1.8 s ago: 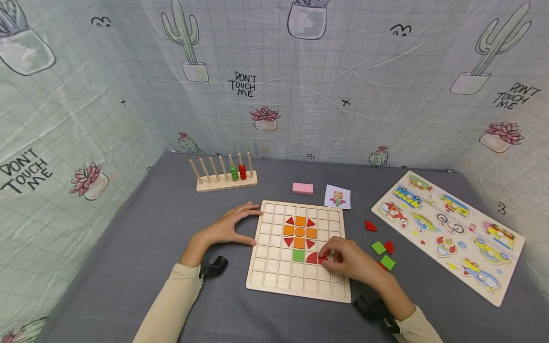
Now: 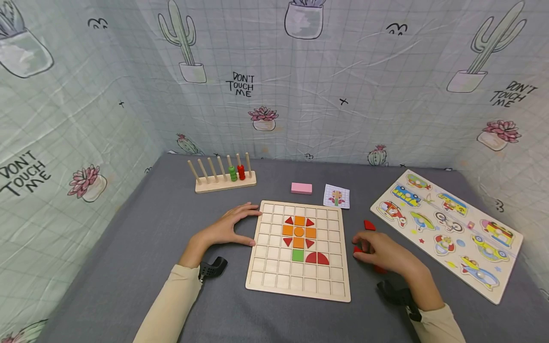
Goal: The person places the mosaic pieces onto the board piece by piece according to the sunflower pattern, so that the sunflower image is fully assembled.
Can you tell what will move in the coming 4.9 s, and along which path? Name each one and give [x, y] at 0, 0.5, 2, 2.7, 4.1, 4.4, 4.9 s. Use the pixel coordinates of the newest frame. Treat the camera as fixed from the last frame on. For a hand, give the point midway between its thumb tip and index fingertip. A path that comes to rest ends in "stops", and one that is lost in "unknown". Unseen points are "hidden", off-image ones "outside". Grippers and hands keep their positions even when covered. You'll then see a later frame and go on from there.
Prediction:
red quarter-circle mosaic piece: [358, 251] [359, 254] [310, 255] [289, 255] [285, 254] stops
right hand: [350, 252] [356, 256] [306, 259] [285, 258] [312, 249] [328, 241] [350, 231]

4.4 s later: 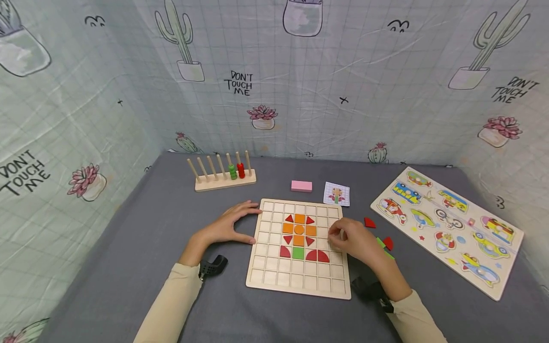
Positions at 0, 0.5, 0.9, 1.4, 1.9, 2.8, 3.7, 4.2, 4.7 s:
red quarter-circle mosaic piece: [370, 223] [370, 223] [369, 223] [367, 224] [363, 226] [339, 230] [303, 242] [282, 247] [273, 251]
right hand: [328, 239] [349, 229] [360, 225] [362, 226] [358, 228] [336, 233] [299, 245] [278, 251] [271, 255]

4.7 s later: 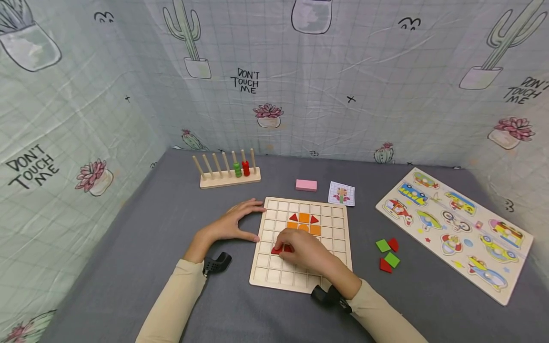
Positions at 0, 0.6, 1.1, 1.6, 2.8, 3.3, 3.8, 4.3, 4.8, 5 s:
green square mosaic piece: [383, 246] [383, 246] [383, 246] [383, 246] [383, 244] [379, 242] [373, 240] [357, 241] [335, 252] [328, 256]
right hand: [275, 254] [280, 254] [304, 249] [333, 242] [375, 248] [370, 244] [367, 243] [351, 243] [330, 256] [321, 261]

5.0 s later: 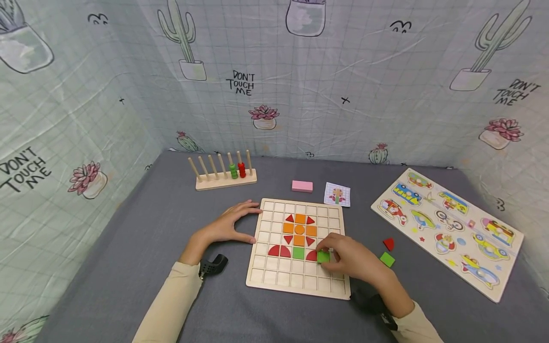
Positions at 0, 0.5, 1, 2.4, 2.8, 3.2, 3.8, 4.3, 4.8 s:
green square mosaic piece: [323, 256] [303, 268] [300, 267] stops
red quarter-circle mosaic piece: [389, 244] [389, 244] [389, 244] [389, 244] [388, 244] [388, 244] [388, 243] [378, 239] [374, 239]
right hand: [317, 261] [299, 274] [297, 273] [334, 243] [359, 234] [377, 237] [383, 245] [372, 243] [368, 242]

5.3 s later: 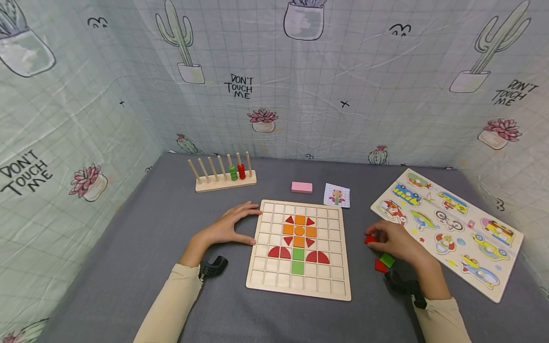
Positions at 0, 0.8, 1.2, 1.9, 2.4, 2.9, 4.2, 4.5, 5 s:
red quarter-circle mosaic piece: [371, 239] [357, 243] [340, 252] [313, 270] stops
red quarter-circle mosaic piece: [381, 266] [381, 266] [381, 266] [381, 266] [381, 266] [381, 266] [381, 266] [380, 266] [372, 256]
right hand: [365, 242] [352, 246] [334, 256] [308, 272] [307, 275] [315, 270] [372, 259] [373, 263] [369, 256]

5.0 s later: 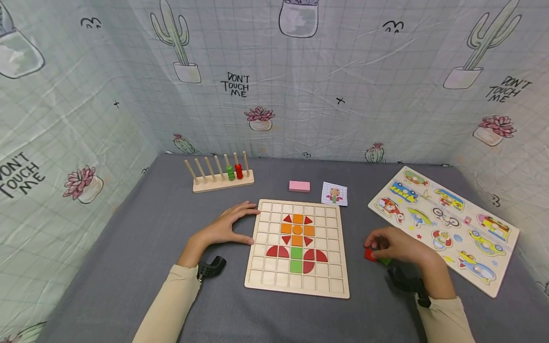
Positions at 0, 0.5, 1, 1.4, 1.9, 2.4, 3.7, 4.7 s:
red quarter-circle mosaic piece: [370, 253] [364, 254] [358, 250] [351, 248] [351, 248] [350, 247] [323, 249] [288, 261]
right hand: [367, 254] [364, 253] [353, 253] [349, 252] [348, 251] [349, 250] [321, 253] [285, 269]

